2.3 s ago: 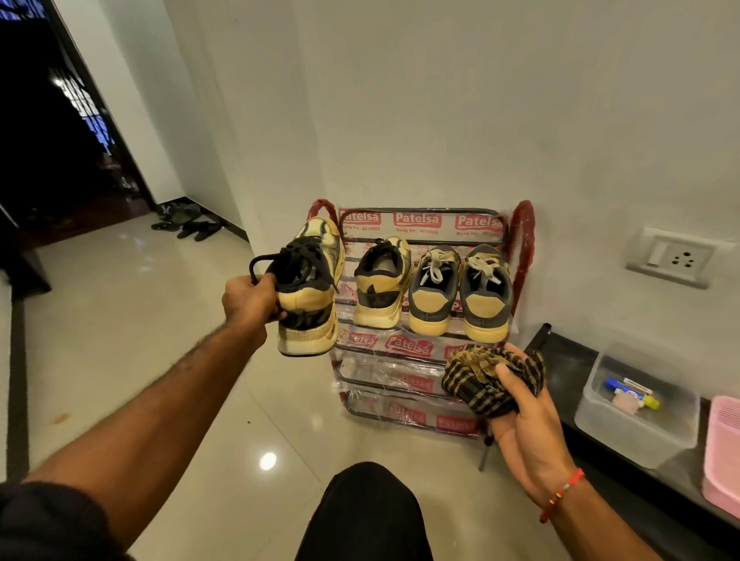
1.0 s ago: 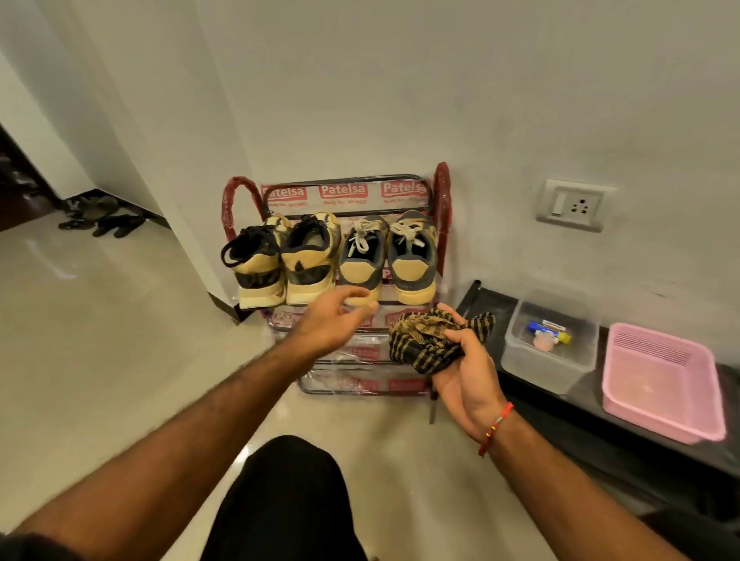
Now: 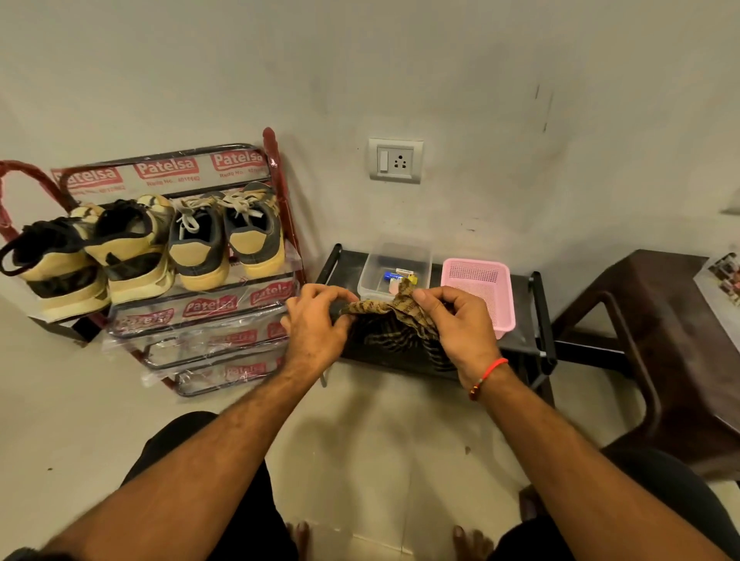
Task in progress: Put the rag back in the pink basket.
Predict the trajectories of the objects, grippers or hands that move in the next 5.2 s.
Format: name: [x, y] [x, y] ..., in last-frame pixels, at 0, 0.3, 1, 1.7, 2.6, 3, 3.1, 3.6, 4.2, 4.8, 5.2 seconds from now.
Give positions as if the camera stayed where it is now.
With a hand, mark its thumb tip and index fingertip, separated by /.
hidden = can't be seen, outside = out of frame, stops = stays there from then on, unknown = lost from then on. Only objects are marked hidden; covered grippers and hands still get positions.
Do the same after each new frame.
black and tan checked rag: [393, 323] [393, 340] [355, 338] [388, 343] [394, 329] [398, 339] [402, 343] [356, 371] [355, 345] [365, 336] [373, 321]
left hand: [356, 311]/[352, 301] [376, 306]/[388, 323] [354, 291]/[362, 294] [317, 300]/[333, 300] [332, 324]/[341, 320] [330, 319]/[332, 333] [327, 314]/[330, 332] [375, 322]/[374, 314] [334, 311]/[343, 319] [352, 313]/[359, 307] [341, 316]/[340, 286]
right hand: [418, 290]/[415, 296] [384, 305]/[386, 312] [388, 330]/[403, 270] [400, 321]/[401, 317] [429, 268]/[428, 277] [456, 266]/[460, 269] [456, 269]/[460, 272] [383, 325]/[374, 300] [392, 318]/[391, 318] [390, 314]/[384, 310] [396, 326]/[405, 286]

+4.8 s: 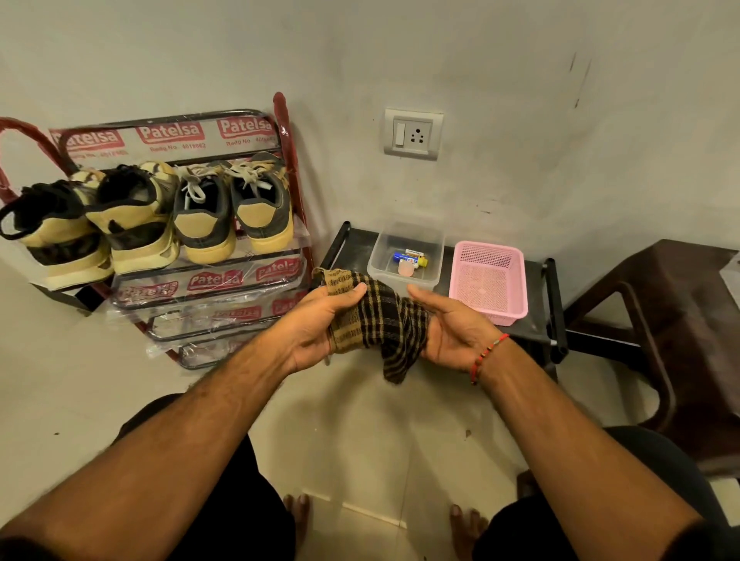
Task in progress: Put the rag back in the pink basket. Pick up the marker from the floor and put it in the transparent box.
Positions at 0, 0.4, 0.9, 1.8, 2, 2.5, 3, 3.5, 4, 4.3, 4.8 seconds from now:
black and tan checked rag: [377, 318] [386, 303] [395, 314] [501, 256] [496, 260] [487, 287] stops
left hand: [365, 294]/[372, 288] [353, 296]/[352, 265] [362, 305]/[361, 296] [473, 239]/[473, 229] [475, 277]/[475, 261] [466, 312]/[460, 296] [464, 321]/[460, 294] [458, 324]/[455, 295] [497, 356]/[492, 294] [541, 378]/[528, 317] [669, 482]/[664, 456]
right hand: [405, 297]/[397, 292] [409, 308]/[421, 268] [434, 302]/[439, 293] [538, 247]/[541, 239] [536, 272]/[532, 258] [511, 304]/[523, 279] [514, 318]/[524, 287] [515, 322]/[522, 296] [533, 371]/[540, 339] [557, 399]/[556, 373] [708, 528]/[693, 506]

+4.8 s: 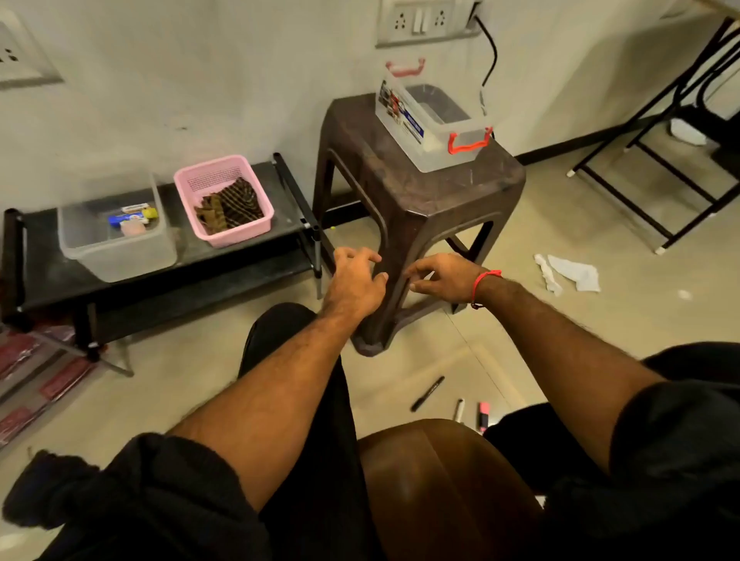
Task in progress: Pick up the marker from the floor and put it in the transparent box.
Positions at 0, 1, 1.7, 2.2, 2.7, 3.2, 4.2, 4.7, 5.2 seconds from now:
thin black pen: [428, 393] [428, 393] [430, 395] [440, 353] [493, 262] [460, 107] [425, 113] [425, 113] hidden
white marker with black cap: [459, 413] [459, 413] [456, 423] [460, 387] [510, 268] [524, 118] hidden hidden hidden
left hand: [389, 276]/[383, 263] [447, 374]/[443, 367] [420, 401]/[412, 389] [436, 364]/[429, 360] [489, 284]/[485, 276] [464, 122]/[458, 99] [415, 76]/[401, 76] [399, 66]/[378, 64] [396, 69]/[375, 67]
right hand: [415, 289]/[408, 282] [484, 382]/[477, 377] [452, 415]/[461, 418] [463, 375]/[465, 379] [513, 259]/[510, 259] [517, 128]/[509, 113] [465, 98]/[466, 98] [424, 126]/[429, 117] [424, 127]/[412, 107]

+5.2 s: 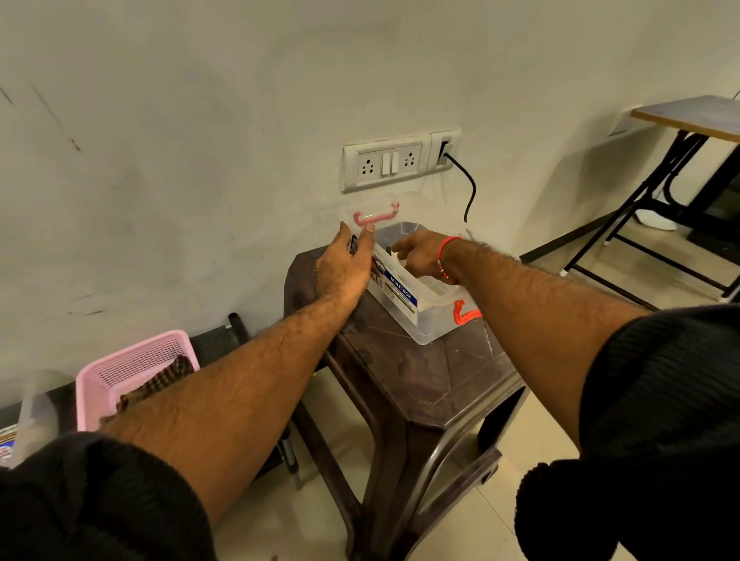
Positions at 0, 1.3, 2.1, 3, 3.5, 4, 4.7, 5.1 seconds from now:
green pen: outside outside outside outside [552, 344] [421, 273] hidden hidden
pink and black highlighter: outside outside outside outside [595, 341] [466, 254] [432, 288] [432, 294]
left hand: [368, 224]/[342, 220] outside outside outside [558, 385]/[556, 353] [436, 262]/[416, 259] [427, 249]/[418, 253] [489, 301]/[479, 288]
right hand: [412, 280]/[393, 255] outside outside outside [605, 374]/[624, 378] [480, 250]/[485, 251] [446, 276]/[450, 269] [556, 281]/[546, 277]

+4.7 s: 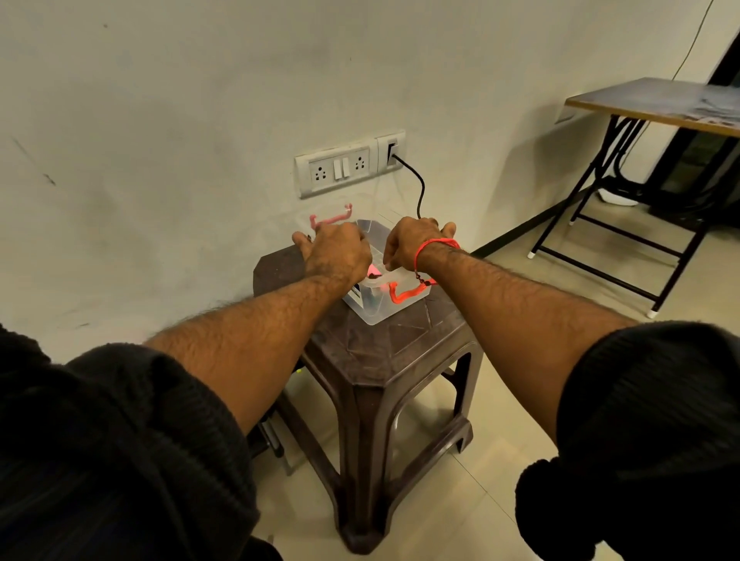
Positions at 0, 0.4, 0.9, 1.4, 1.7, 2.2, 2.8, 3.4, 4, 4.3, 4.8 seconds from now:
white marker with blue cap: outside outside outside outside outside outside [517, 402] [407, 234] [344, 268] stops
transparent box with red handles: [372, 268] [372, 268] [372, 268] [372, 268] [372, 268] [372, 268] [372, 268] [372, 268] [372, 268] [369, 257] [345, 263]
left hand: [366, 241]/[360, 244] [406, 276]/[400, 267] [499, 467]/[501, 433] outside outside outside/[496, 547] [492, 420]/[500, 411] [374, 276]/[363, 264] [376, 276]/[363, 263] [384, 288]/[364, 265] [345, 299]/[336, 272]
right hand: [386, 262]/[390, 256] [466, 256]/[461, 253] [551, 472]/[544, 470] outside outside outside [531, 402]/[544, 394] [419, 233]/[425, 230] [407, 243]/[414, 230] [411, 247]/[436, 231] [389, 254]/[413, 232]

